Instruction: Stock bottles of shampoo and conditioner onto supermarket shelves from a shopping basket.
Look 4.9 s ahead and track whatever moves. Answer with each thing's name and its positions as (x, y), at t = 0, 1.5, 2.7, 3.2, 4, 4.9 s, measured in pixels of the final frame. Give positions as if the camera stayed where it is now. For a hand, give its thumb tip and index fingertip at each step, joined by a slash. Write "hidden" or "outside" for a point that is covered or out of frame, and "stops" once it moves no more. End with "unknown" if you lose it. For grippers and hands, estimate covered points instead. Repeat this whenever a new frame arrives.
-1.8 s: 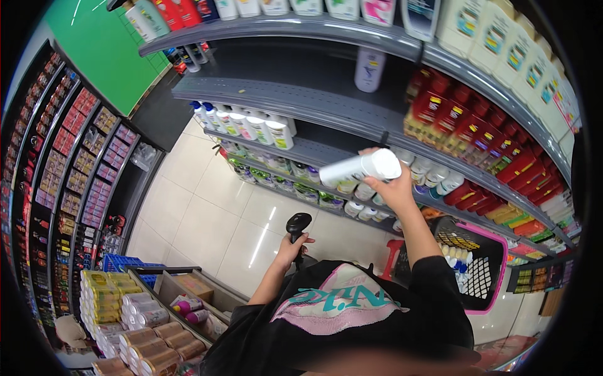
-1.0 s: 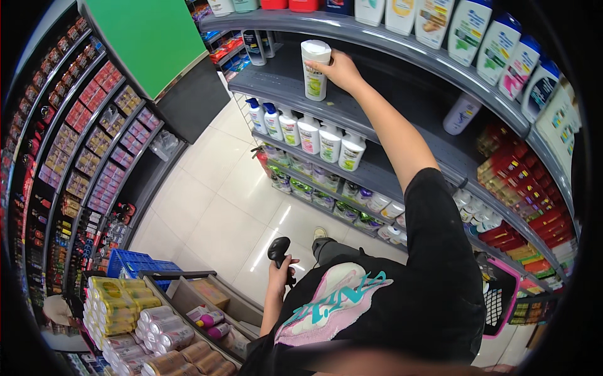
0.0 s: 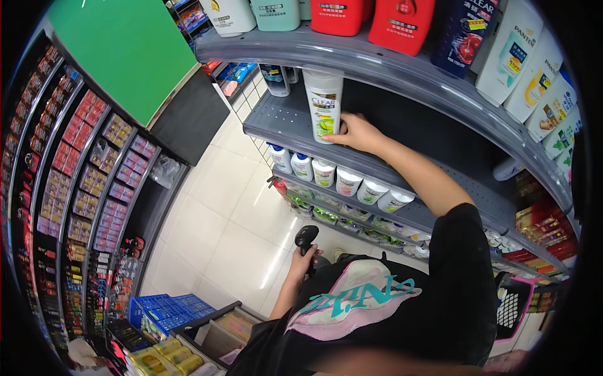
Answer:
black handheld barcode scanner: (306, 238) (317, 236) (431, 292) (458, 277) (449, 283) (434, 290)
white Clear shampoo bottle with green label: (324, 105) (287, 98) stops
white Clear shampoo bottle with green label: hidden hidden (483, 291) (483, 291) (472, 288) (504, 301)
left hand: (316, 245)/(314, 246) (319, 247)/(317, 248) (427, 302)/(422, 300) (455, 287)/(451, 285) (450, 293)/(444, 293) (437, 299)/(430, 300)
right hand: (326, 141)/(332, 124) (337, 187)/(347, 166) (428, 338)/(427, 335) (486, 315)/(484, 313) (463, 295)/(473, 284) (508, 303)/(513, 302)

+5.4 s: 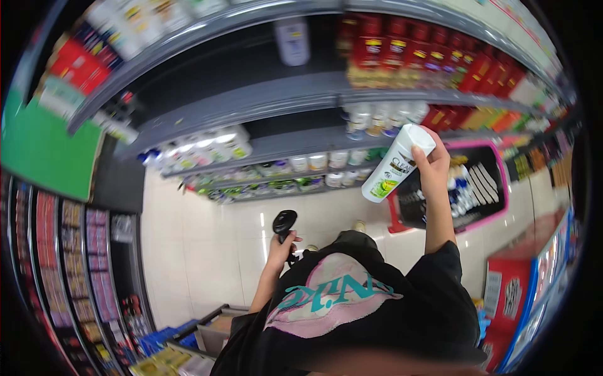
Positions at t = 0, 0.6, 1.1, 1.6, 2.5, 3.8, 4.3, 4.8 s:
black handheld barcode scanner: (285, 224) (236, 258) (207, 242) (197, 218) (187, 210) (208, 206) (257, 202) (334, 211)
white Clear shampoo bottle with green label: (398, 164) (154, 128) (137, 111) (140, 117) (138, 118) (122, 116) stops
left hand: (295, 232)/(294, 234) (246, 260)/(249, 261) (215, 241)/(218, 243) (204, 218)/(207, 221) (192, 212)/(197, 215) (211, 213)/(215, 215) (260, 212)/(260, 213) (335, 223)/(331, 222)
right hand: (411, 147)/(416, 128) (156, 144)/(141, 119) (121, 103)/(123, 91) (135, 116)/(135, 105) (140, 127)/(139, 111) (170, 149)/(170, 139) (282, 228)/(284, 220) (354, 254)/(355, 248)

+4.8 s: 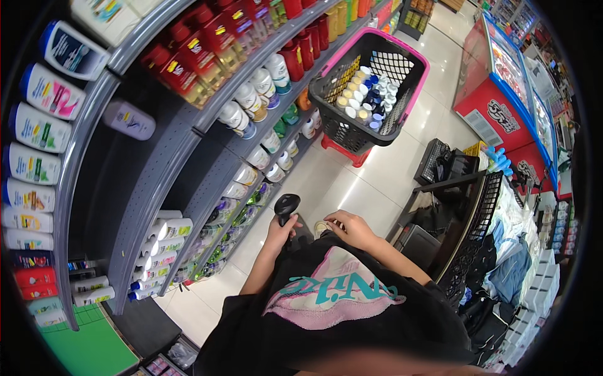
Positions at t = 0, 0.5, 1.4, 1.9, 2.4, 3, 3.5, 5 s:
black handheld barcode scanner: (286, 207) (331, 156) (335, 124) (325, 127) (327, 132) (329, 134) (325, 130) (259, 300)
Head & Shoulders bottle with blue cap: (374, 80) (374, 80) (374, 80) (374, 80) (374, 80) (373, 81) (381, 55) (242, 276)
left hand: (296, 215)/(293, 216) (338, 167)/(336, 168) (344, 131)/(338, 131) (339, 130)/(336, 133) (340, 133)/(340, 137) (342, 134)/(343, 139) (340, 129)/(339, 133) (272, 285)/(270, 282)
right hand: (331, 225)/(328, 220) (362, 191)/(359, 187) (378, 118)/(376, 116) (372, 91)/(372, 89) (373, 92)/(374, 81) (376, 93)/(374, 84) (388, 66)/(381, 54) (245, 259)/(227, 250)

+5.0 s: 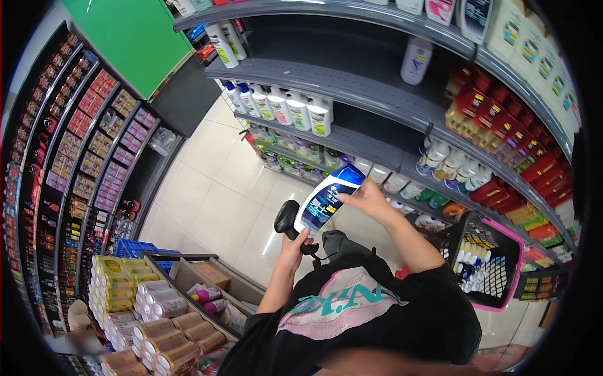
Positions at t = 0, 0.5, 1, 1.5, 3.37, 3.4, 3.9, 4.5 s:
black handheld barcode scanner: (286, 218) (264, 175) (248, 160) (232, 146) (231, 144) (231, 144) (232, 144) (247, 154)
Head & Shoulders bottle with blue cap: (328, 200) (292, 144) (209, 74) (199, 52) (225, 44) (226, 44) (224, 44) (214, 43)
left hand: (308, 228)/(307, 225) (277, 179)/(279, 183) (257, 163)/(261, 165) (238, 151)/(242, 153) (234, 150)/(240, 151) (233, 150)/(240, 151) (235, 151)/(241, 152) (252, 159)/(257, 161)
right hand: (339, 199)/(339, 179) (289, 156)/(292, 145) (216, 87)/(209, 67) (202, 63)/(208, 49) (228, 62)/(238, 53) (229, 63)/(239, 52) (228, 62)/(237, 51) (228, 116)/(229, 100)

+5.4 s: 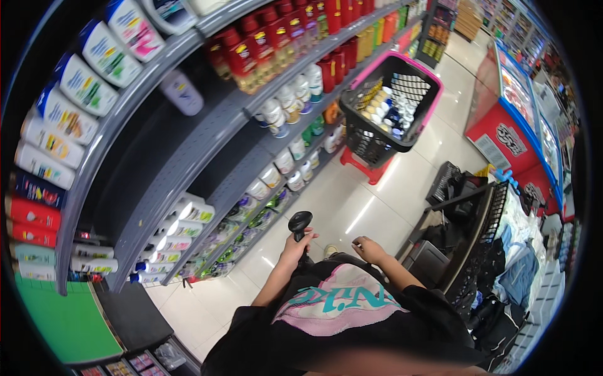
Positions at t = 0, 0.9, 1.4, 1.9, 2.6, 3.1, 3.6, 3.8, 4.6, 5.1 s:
black handheld barcode scanner: (300, 224) (361, 144) (360, 134) (362, 142) (361, 153) (358, 153) (342, 182) (327, 222) (261, 289) (224, 295)
Head & Shoulders bottle with blue cap and green patch: (389, 102) (389, 102) (389, 102) (387, 111) (391, 108) (403, 85) (385, 106) (357, 169) (246, 254) (152, 273)
left hand: (312, 232)/(312, 229) (369, 154)/(368, 154) (372, 141)/(369, 141) (376, 145)/(372, 144) (375, 151)/(371, 153) (374, 153)/(368, 153) (361, 180)/(351, 177) (351, 216)/(335, 211) (277, 277)/(274, 278) (230, 286)/(231, 283)
right hand: (353, 246)/(355, 244) (400, 160)/(398, 158) (402, 106)/(400, 107) (387, 112)/(391, 114) (387, 111)/(393, 115) (410, 85)/(412, 83) (392, 87)/(386, 82) (349, 140)/(341, 137) (265, 272)/(260, 265) (159, 282)/(147, 274)

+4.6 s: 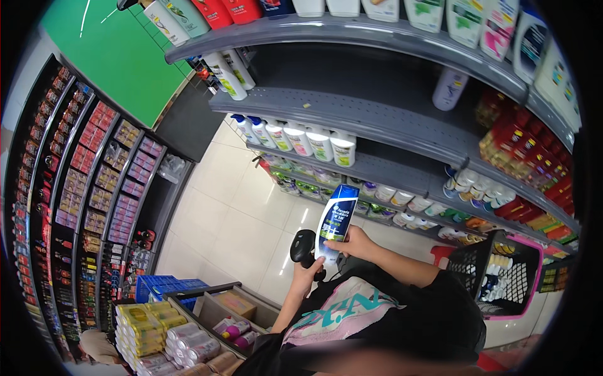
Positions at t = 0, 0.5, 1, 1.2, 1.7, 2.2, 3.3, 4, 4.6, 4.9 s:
black handheld barcode scanner: (303, 247) (276, 212) (260, 181) (256, 179) (256, 175) (256, 174) (262, 182) (285, 183) (277, 181) hidden
Head & Shoulders bottle with blue cap and green patch: (335, 223) (267, 141) (200, 100) (203, 87) (211, 77) stops
left hand: (323, 258)/(319, 254) (290, 216)/(291, 213) (269, 190)/(273, 186) (263, 189)/(268, 185) (262, 185)/(268, 182) (262, 184)/(267, 182) (270, 187)/(275, 190) (289, 196)/(295, 193) (282, 192)/(288, 189) unknown
right hand: (326, 248)/(328, 237) (259, 150)/(258, 135) (213, 100)/(209, 86) (211, 97)/(215, 82) (213, 94)/(224, 84) (214, 94)/(226, 86) (217, 114)/(224, 95) (238, 100)/(253, 88) stops

